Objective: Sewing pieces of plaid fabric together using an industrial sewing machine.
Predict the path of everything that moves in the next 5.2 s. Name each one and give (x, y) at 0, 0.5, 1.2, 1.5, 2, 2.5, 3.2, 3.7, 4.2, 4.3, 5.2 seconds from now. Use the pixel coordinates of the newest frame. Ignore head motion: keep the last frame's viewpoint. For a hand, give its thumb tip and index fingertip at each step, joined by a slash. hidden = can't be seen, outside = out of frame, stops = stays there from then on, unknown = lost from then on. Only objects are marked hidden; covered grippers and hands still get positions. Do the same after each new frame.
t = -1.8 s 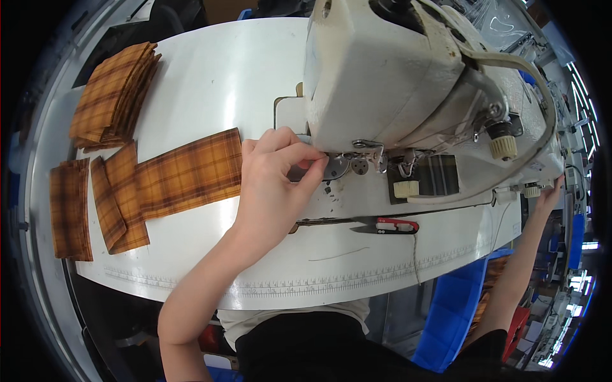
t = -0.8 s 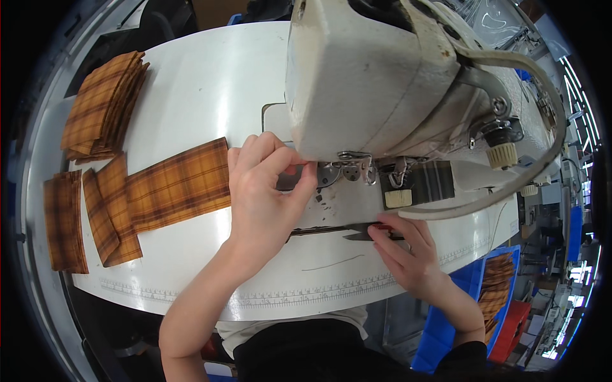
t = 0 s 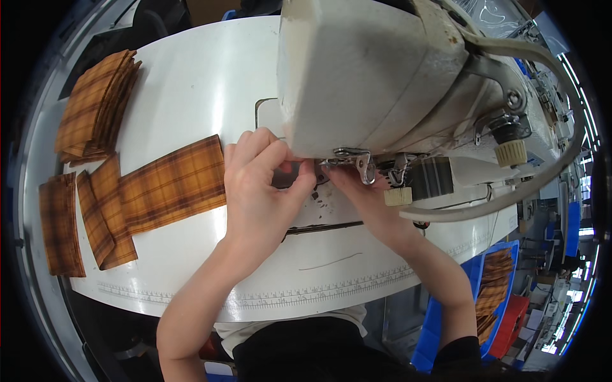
left hand: (304, 166)/(297, 168) (308, 163)/(306, 161) (307, 167)/(311, 157) (305, 162)/(310, 152) (304, 171)/(309, 156) (314, 239)/(324, 221) (304, 170)/(303, 168) (306, 168)/(307, 166) (306, 170)/(307, 168) (306, 170)/(306, 168) (309, 166)/(307, 165)
right hand: (333, 181)/(325, 165) (324, 176)/(339, 165) (326, 174)/(330, 165) (328, 173)/(328, 167) (327, 174)/(330, 164) (325, 240)/(327, 230) (354, 187)/(350, 179) (357, 187)/(358, 179) (355, 188)/(356, 180) (355, 189)/(355, 178) (343, 181)/(338, 168)

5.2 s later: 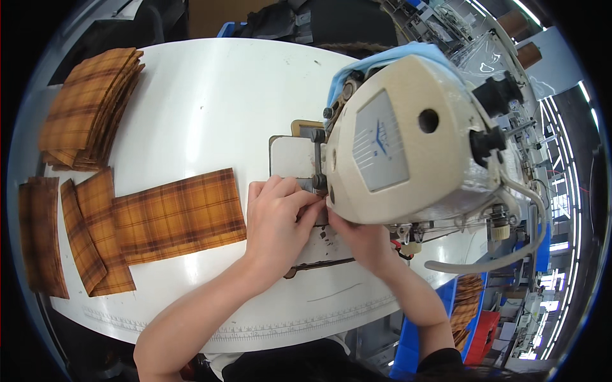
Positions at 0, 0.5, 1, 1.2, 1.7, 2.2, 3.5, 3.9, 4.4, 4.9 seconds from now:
red and black thread snips: (401, 250) (401, 250) (404, 251) (399, 252) (432, 250) stops
orange plaid fabric strip: (180, 217) (180, 217) (226, 266) (254, 289) (252, 296) (254, 270) (244, 268) (244, 257) (242, 248) (246, 249)
left hand: (316, 205)/(313, 204) (246, 235)/(251, 214) (246, 274)/(246, 230) (277, 300)/(279, 257) (226, 292)/(218, 249) (200, 269)/(202, 228) (268, 264)/(293, 246) (276, 262)/(294, 242) (264, 244)/(263, 238) (275, 243)/(278, 230)
right hand: (336, 215)/(333, 204) (348, 276)/(350, 272) (397, 249)/(400, 236) (408, 270)/(410, 254) (299, 317)/(299, 283) (305, 281)/(303, 244) (315, 284)/(307, 256) (320, 276)/(321, 254) (317, 262)/(329, 252) (327, 254)/(334, 238)

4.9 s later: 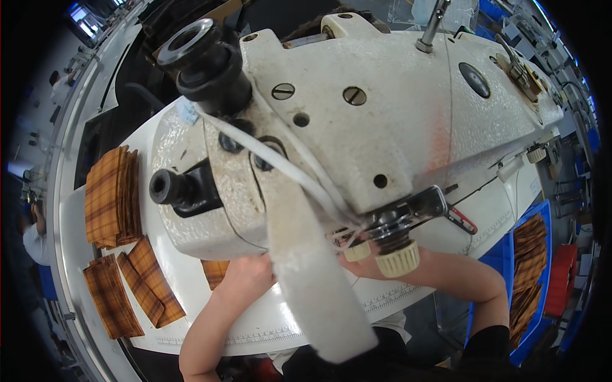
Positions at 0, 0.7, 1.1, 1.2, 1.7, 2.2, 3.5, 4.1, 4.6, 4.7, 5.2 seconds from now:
orange plaid fabric strip: (258, 265) (256, 259) (254, 254) (255, 254) (259, 258) (260, 260) (260, 248) (259, 248) (258, 266) stops
left hand: (288, 252)/(287, 240) (294, 254)/(288, 239) (290, 250)/(284, 237) (291, 250)/(286, 235) (296, 253)/(296, 233) (250, 266)/(251, 245) (281, 266)/(301, 243) (281, 261)/(294, 240) (287, 264)/(286, 245) (292, 271)/(294, 247) (288, 264)/(290, 248)
right hand: (336, 251)/(338, 234) (344, 227)/(344, 215) (366, 188)/(362, 186) (367, 186)/(363, 187) (345, 221)/(348, 218) (340, 266)/(319, 252) (344, 259)/(347, 247) (343, 254)/(346, 241) (341, 278)/(326, 260) (345, 288)/(327, 270) (345, 270)/(353, 260)

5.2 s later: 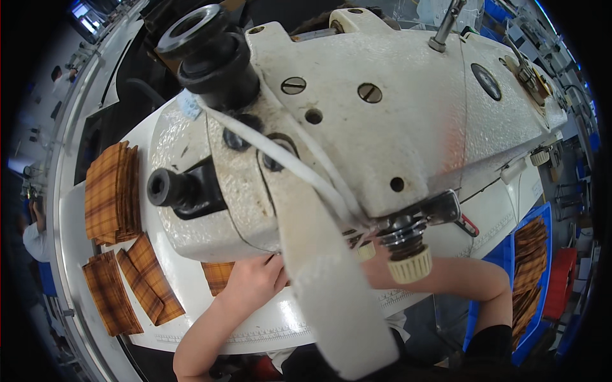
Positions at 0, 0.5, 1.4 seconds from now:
left hand: (289, 262)/(291, 246) (281, 252)/(289, 243) (270, 286)/(278, 265)
right hand: (347, 269)/(355, 259) (343, 255)/(353, 254) (346, 276)/(336, 263)

